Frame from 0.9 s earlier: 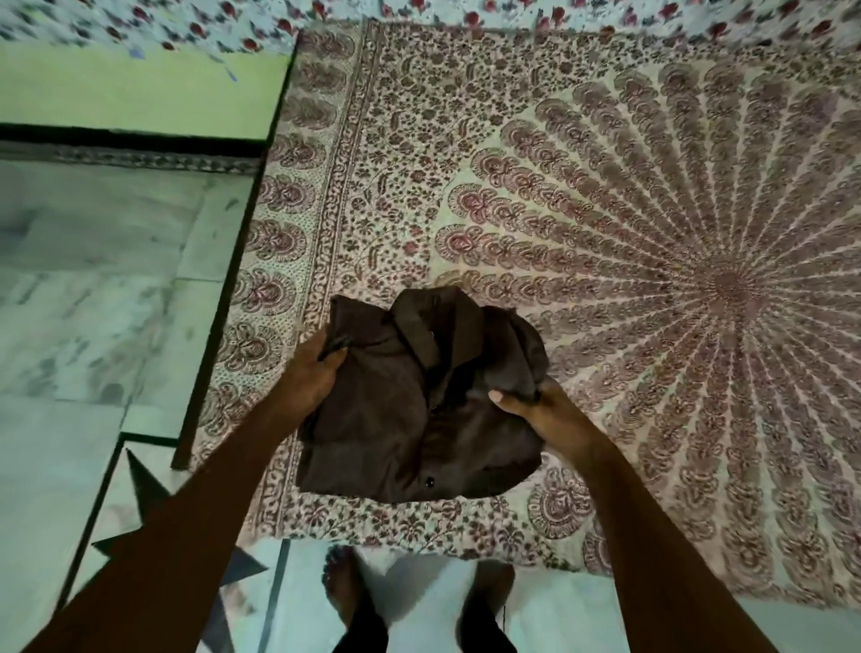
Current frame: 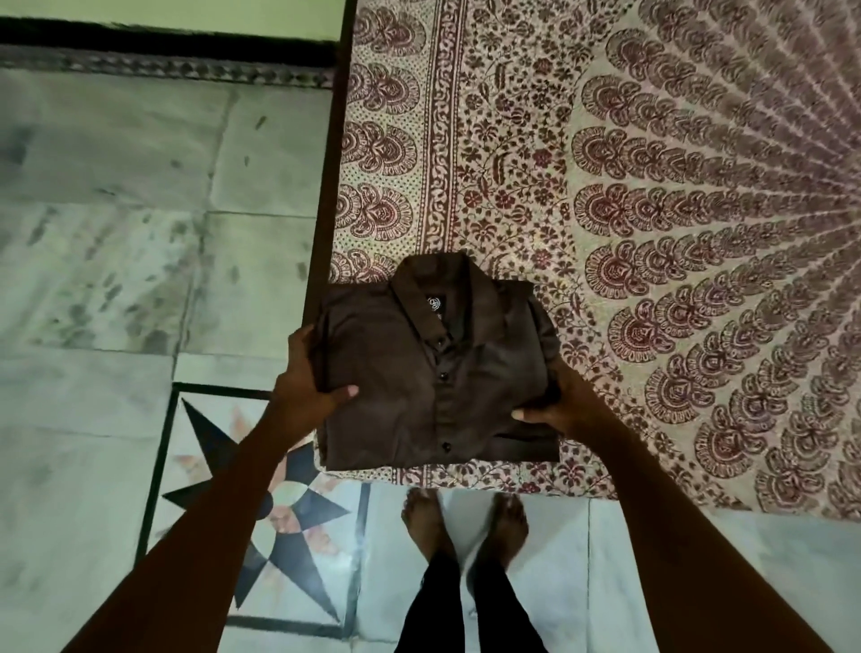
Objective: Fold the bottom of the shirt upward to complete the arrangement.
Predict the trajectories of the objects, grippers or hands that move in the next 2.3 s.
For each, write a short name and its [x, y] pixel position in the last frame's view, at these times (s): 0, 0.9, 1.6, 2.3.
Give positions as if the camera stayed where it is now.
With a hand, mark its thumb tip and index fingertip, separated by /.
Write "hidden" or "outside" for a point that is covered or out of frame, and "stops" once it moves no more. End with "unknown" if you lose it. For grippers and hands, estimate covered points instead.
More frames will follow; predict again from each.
left hand: [363, 389]/[322, 330] [401, 341]/[419, 335] [385, 360]/[349, 317] [392, 365]/[365, 314]
right hand: [508, 418]/[518, 361] [473, 334]/[482, 331] [466, 400]/[503, 354] [484, 349]/[513, 308]

